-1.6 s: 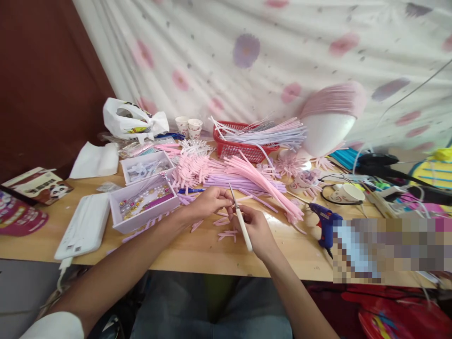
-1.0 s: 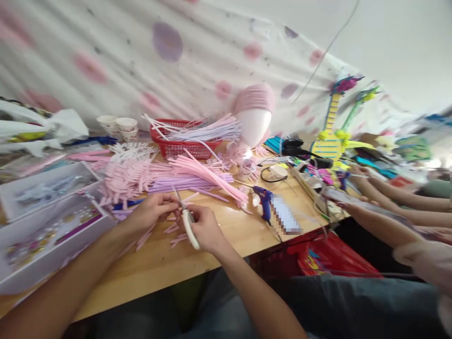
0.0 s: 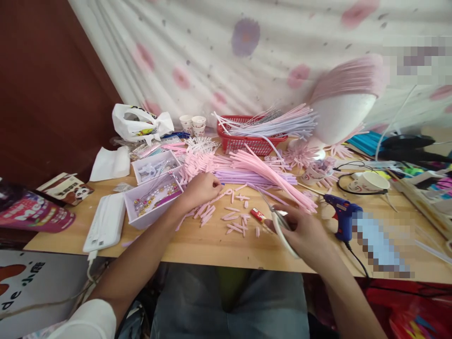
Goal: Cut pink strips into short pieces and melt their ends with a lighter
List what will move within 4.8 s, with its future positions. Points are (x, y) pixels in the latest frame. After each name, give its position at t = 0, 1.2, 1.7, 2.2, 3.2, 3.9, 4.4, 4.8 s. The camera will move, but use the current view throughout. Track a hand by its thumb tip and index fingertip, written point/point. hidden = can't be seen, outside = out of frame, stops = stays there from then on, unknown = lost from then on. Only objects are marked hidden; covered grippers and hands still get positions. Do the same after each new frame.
white-handled scissors: (281, 229) (296, 215) stops
red lighter: (259, 218) (246, 180) (247, 185) (251, 182) (262, 177) (251, 186) (263, 179) (262, 178)
short pink strip: (216, 197) (227, 174) (233, 179) stops
left hand: (221, 189)/(221, 194) (235, 174)/(233, 173) (238, 180)/(235, 179) stops
right hand: (266, 221)/(267, 216) (251, 169)/(248, 187) (246, 176)/(246, 190) unknown

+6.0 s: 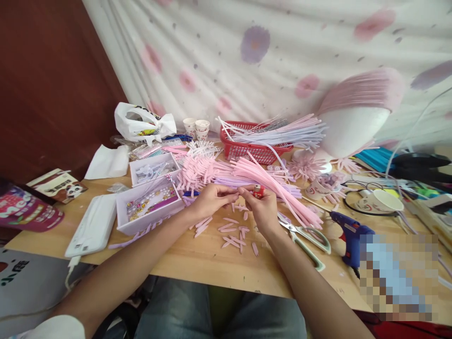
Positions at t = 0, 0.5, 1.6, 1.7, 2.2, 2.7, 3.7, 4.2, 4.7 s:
red lighter: (258, 192) (247, 198) (262, 192) (262, 192) (249, 199) (254, 195) (252, 197) (248, 199) (263, 193)
left hand: (242, 199)/(240, 200) (236, 186)/(232, 187) (238, 187)/(233, 190) stops
right hand: (238, 188)/(240, 196) (247, 188)/(244, 204) (246, 186)/(245, 189) (246, 186)/(246, 191) (249, 187)/(246, 203) (254, 183)/(247, 194) (255, 182)/(249, 199) (248, 191)/(246, 203) (245, 186)/(246, 188)

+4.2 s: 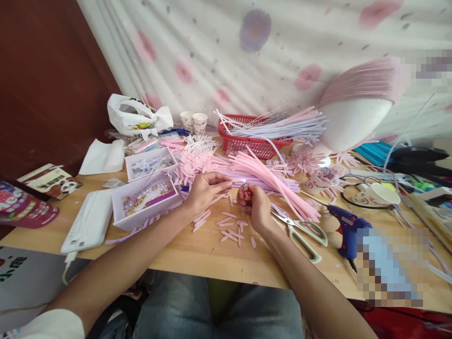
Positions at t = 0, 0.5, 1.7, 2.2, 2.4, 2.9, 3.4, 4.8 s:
red lighter: (246, 193) (261, 187) (251, 191) (250, 193) (251, 193) (264, 188) (256, 189) (292, 178)
short pink strip: (232, 182) (232, 181) (229, 179) (232, 179) (232, 180) (233, 182) (234, 183) (218, 198)
left hand: (236, 184)/(231, 181) (236, 183)/(232, 182) (233, 180)/(228, 179) (235, 182)/(230, 179) (236, 182)/(230, 179) (236, 183)/(231, 181) (239, 186)/(235, 182) (214, 197)/(215, 202)
right hand: (246, 185)/(244, 198) (243, 181)/(244, 183) (253, 178)/(247, 194) (250, 184)/(246, 197) (250, 184)/(247, 197) (248, 180)/(248, 187) (241, 186)/(243, 196) (277, 174)/(279, 176)

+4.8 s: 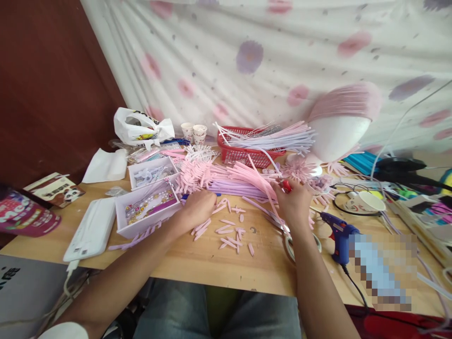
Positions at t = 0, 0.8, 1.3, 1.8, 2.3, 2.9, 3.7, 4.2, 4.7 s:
white-handled scissors: (288, 234) (288, 234) (288, 234) (288, 234) (288, 234) (288, 234) (288, 234) (279, 228) (290, 240)
red lighter: (286, 186) (268, 256) (271, 258) (265, 233) (254, 215) (257, 214) (270, 208) (262, 236) (262, 236)
long pink strip: (267, 191) (243, 251) (248, 254) (248, 253) (241, 262) (235, 256) (202, 234) (199, 227) (204, 225)
left hand: (213, 204)/(214, 210) (233, 190)/(230, 190) (232, 191)/(232, 182) (236, 194)/(233, 191) (235, 194)/(234, 192) (242, 204)/(240, 207) (241, 206)/(237, 209) (234, 197)/(231, 199) (236, 198)/(234, 195)
right hand: (273, 183)/(274, 185) (244, 239)/(244, 252) (246, 245)/(249, 256) (241, 226)/(242, 225) (234, 210)/(234, 216) (237, 205)/(237, 212) (255, 200)/(252, 205) (274, 239)/(274, 227) (294, 243)/(291, 230)

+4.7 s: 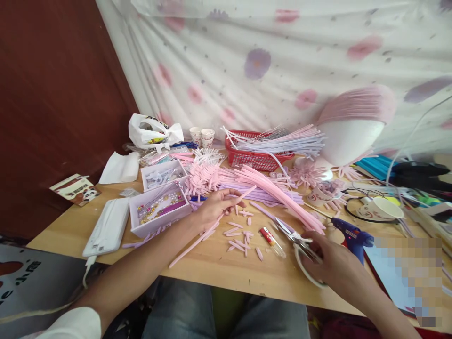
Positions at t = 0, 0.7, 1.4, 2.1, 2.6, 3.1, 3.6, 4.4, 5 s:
white-handled scissors: (299, 245) (268, 238) (263, 236) (261, 237) (301, 232) (305, 236) stops
red lighter: (270, 240) (270, 240) (270, 240) (270, 240) (270, 240) (270, 240) (272, 218) (270, 195) (261, 206)
long pink strip: (213, 226) (222, 227) (232, 228) (223, 236) (222, 211) (225, 211) (223, 215) (231, 207) (232, 210)
left hand: (245, 200)/(242, 198) (254, 210)/(250, 213) (257, 224)/(252, 224) (255, 227)/(253, 226) (217, 192)/(224, 189) (233, 196)/(230, 198) (238, 196)/(238, 198) (247, 198)/(245, 204) (247, 198)/(245, 206)
right hand: (304, 248)/(301, 235) (253, 244)/(256, 227) (249, 245)/(249, 229) (253, 238)/(252, 243) (298, 235)/(297, 223) (304, 231)/(301, 222) (270, 220)/(266, 221) (259, 190)/(258, 199) (260, 197)/(256, 208)

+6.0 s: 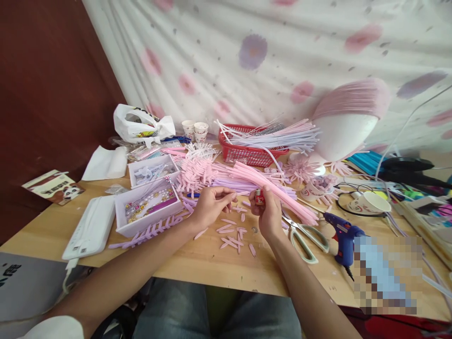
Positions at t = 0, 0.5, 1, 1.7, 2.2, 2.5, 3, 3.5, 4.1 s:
red lighter: (259, 199) (254, 205) (264, 195) (269, 193) (255, 206) (256, 204) (269, 199) (265, 199) (253, 201)
right hand: (261, 186)/(252, 200) (253, 196)/(250, 210) (255, 190)/(251, 197) (262, 187)/(257, 201) (255, 197)/(250, 208) (257, 191)/(250, 205) (253, 191)/(252, 196) (249, 192)/(249, 201) (239, 194)/(239, 203)

